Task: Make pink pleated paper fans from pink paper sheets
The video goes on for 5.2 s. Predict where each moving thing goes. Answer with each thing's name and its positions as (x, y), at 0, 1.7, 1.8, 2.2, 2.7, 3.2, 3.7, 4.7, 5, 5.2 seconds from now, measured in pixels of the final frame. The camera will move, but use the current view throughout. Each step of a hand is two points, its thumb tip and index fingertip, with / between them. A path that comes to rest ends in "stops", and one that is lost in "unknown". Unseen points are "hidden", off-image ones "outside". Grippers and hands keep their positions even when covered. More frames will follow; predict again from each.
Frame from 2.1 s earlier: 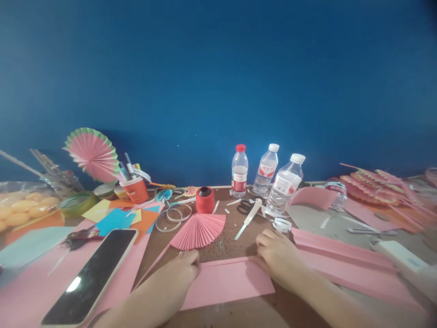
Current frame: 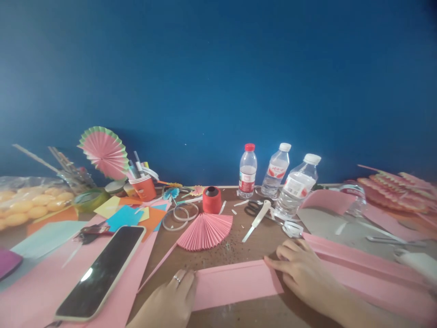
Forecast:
pink paper sheet folded into a strip: (231, 283) (229, 288) (227, 289) (232, 279) (232, 279) (230, 282) (228, 283) (231, 275) stops
left hand: (173, 299)/(195, 279) (202, 290)/(218, 274) (204, 289)/(218, 272) (186, 289)/(202, 278) (181, 293)/(193, 283) (201, 264)/(207, 270) unknown
right hand: (282, 265)/(265, 263) (248, 283)/(243, 283) (241, 287)/(231, 275) (262, 267)/(264, 272) (284, 274)/(278, 274) (253, 259)/(248, 267) (253, 265)/(248, 270) (272, 271)/(268, 271) (280, 281)/(275, 280) (271, 275)/(268, 275)

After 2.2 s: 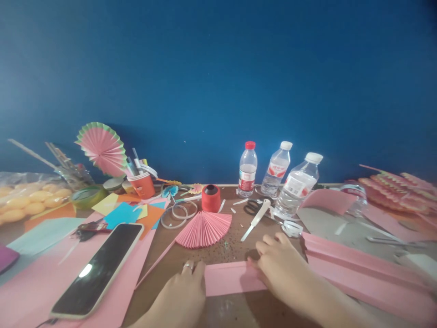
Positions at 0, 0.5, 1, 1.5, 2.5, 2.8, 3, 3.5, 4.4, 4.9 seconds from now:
left hand: (183, 287)/(199, 276) (179, 292)/(191, 281) (199, 263)/(204, 268) unknown
right hand: (260, 266)/(262, 271) (282, 274)/(277, 274) (252, 258)/(246, 267) (251, 264)/(246, 269) (270, 271)/(266, 270) (279, 281)/(273, 280) (269, 275)/(266, 275) (248, 256)/(247, 267) (251, 281)/(243, 274) (276, 284)/(273, 288)

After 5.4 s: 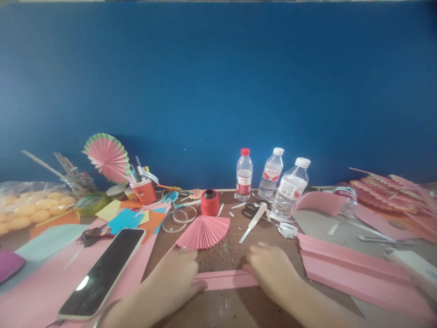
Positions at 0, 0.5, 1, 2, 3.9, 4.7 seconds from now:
pink paper sheet folded into a strip: (224, 280) (219, 282) (220, 275) (224, 273) (220, 268) (223, 269)
left hand: (203, 277)/(193, 281) (203, 273)/(208, 278) (211, 269)/(219, 275) (214, 268)/(219, 277) (204, 264)/(201, 274) (189, 272)/(203, 274)
right hand: (254, 267)/(255, 269) (232, 271)/(228, 277) (226, 271)/(228, 276) (237, 263)/(233, 272) (240, 259)/(240, 266) (252, 263)/(243, 269)

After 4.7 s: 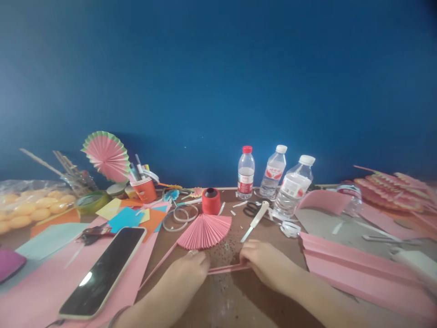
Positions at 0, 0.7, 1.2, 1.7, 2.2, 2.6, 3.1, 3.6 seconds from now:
pink paper sheet folded into a strip: (225, 269) (226, 270) (229, 269) (228, 257) (227, 246) (226, 250) (226, 249) (224, 259)
left hand: (191, 271)/(205, 273) (179, 297)/(205, 272) (175, 294)/(191, 279) (218, 263)/(218, 276) (221, 253)/(219, 254) (218, 259)/(220, 261) (219, 256)/(218, 266) (220, 258)/(220, 265)
right hand: (254, 263)/(245, 269) (253, 297)/(241, 262) (273, 273)/(266, 267) (244, 242)/(239, 248) (228, 248)/(227, 253) (233, 245)/(234, 261) (232, 240)/(234, 250) (231, 242)/(229, 255)

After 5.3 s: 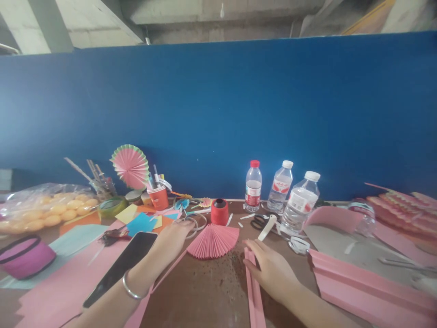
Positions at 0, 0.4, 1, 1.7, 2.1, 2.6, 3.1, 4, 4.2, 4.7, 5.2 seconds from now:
pink paper sheet folded into a strip: (254, 290) (255, 292) (256, 295) (267, 289) stops
thin white tape roll: (188, 228) (188, 228) (187, 227) (202, 234) (224, 245) (219, 232) (219, 233) (224, 244) (229, 245) (223, 242) (218, 237)
strip of white tape: hidden hidden hidden hidden hidden hidden hidden (245, 229) (257, 223) (249, 235) (239, 240)
right hand: (250, 257)/(243, 244) (250, 258)/(242, 252) (249, 261)/(243, 260) (243, 241)/(237, 241) (235, 232)/(227, 224) (235, 240)/(229, 243) (240, 246)/(240, 247) (272, 210)/(271, 219) (306, 194)/(302, 200) (337, 178)/(336, 174) (237, 247)/(226, 233)

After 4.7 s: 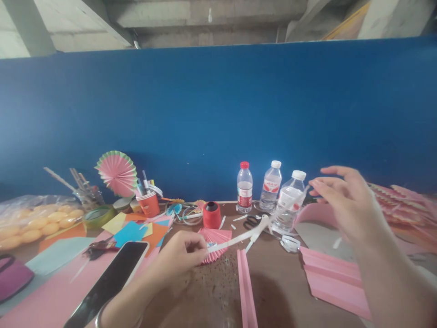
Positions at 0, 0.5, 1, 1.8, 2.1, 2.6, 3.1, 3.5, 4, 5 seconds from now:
pink paper sheet folded into a strip: (246, 290) (246, 290) (246, 290) (246, 290) (246, 290) (246, 290) (297, 301) (286, 292) (278, 272) (236, 224)
thin white tape roll: (213, 248) (206, 244) (207, 245) (211, 254) (171, 214) (167, 233) stops
strip of white tape: (239, 239) (228, 245) (216, 251) (216, 262) (267, 238) (283, 215) (293, 218) (309, 215) (289, 236) (251, 277)
left hand: (205, 254)/(200, 263) (209, 257)/(206, 271) (209, 256)/(211, 271) (208, 267)/(203, 281) (175, 219)/(175, 231) (238, 256)/(240, 247) (285, 265)/(305, 284) (277, 270)/(278, 274) (239, 244)/(235, 233) (229, 228)/(234, 229)
right hand: (319, 178)/(318, 174) (225, 253)/(215, 239) (220, 254)/(217, 235) (225, 264)/(218, 277) (284, 230)/(281, 232) (284, 207)/(281, 201) (300, 192)/(300, 187) (341, 181)/(344, 175) unknown

